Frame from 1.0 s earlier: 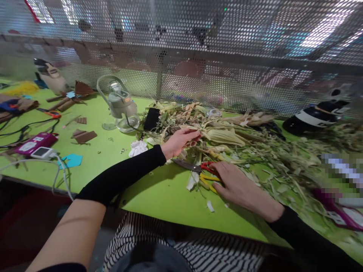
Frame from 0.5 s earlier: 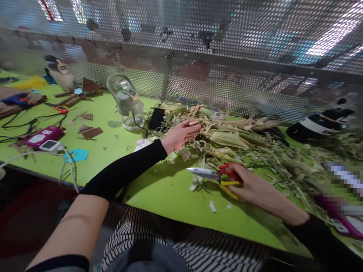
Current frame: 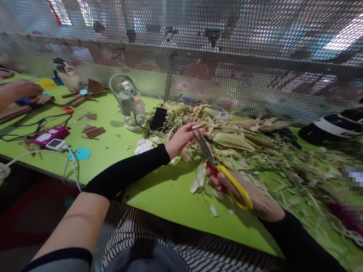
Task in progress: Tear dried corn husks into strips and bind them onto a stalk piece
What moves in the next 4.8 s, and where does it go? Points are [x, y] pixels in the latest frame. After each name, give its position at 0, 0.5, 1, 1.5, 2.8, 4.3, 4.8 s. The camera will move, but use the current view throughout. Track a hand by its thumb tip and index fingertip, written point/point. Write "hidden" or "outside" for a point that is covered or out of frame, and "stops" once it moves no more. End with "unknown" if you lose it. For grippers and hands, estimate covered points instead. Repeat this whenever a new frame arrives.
red and yellow handled scissors: [219, 168] [219, 166] [220, 166] [224, 169] [231, 163] [217, 177] [217, 177]
small husk-wrapped stalk piece: [197, 127] [196, 129] [198, 130] [196, 127] [203, 130] [211, 153] [207, 148]
left hand: [204, 128]/[202, 125] [204, 127]/[202, 125] [208, 130]/[203, 128] [204, 129]/[201, 128] [206, 133]/[201, 133] [217, 153]/[210, 156] [216, 152]/[208, 153]
right hand: [210, 173]/[208, 176] [218, 167]/[208, 176] [213, 169]/[214, 179] [218, 175]/[218, 180] [232, 160]/[222, 175] [219, 140]/[218, 148] [213, 143]/[210, 150]

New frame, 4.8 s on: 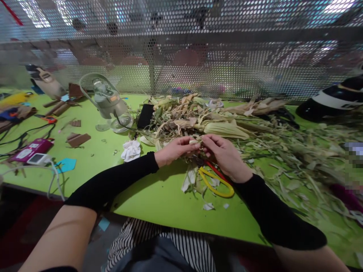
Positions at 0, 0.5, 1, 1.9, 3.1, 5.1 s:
large pale ribbed corn husk: [226, 130] [226, 130] [226, 130] [226, 130] [226, 130] [218, 112]
left hand: [204, 146]/[197, 147] [207, 146]/[200, 151] [205, 147]/[197, 151] [202, 147]/[195, 152] [170, 104]/[174, 109] [216, 120]/[221, 121]
right hand: [199, 136]/[199, 143] [197, 137]/[200, 140] [192, 143]/[195, 143] [194, 141]/[197, 140] [190, 147]/[188, 147] [212, 135]/[216, 125]

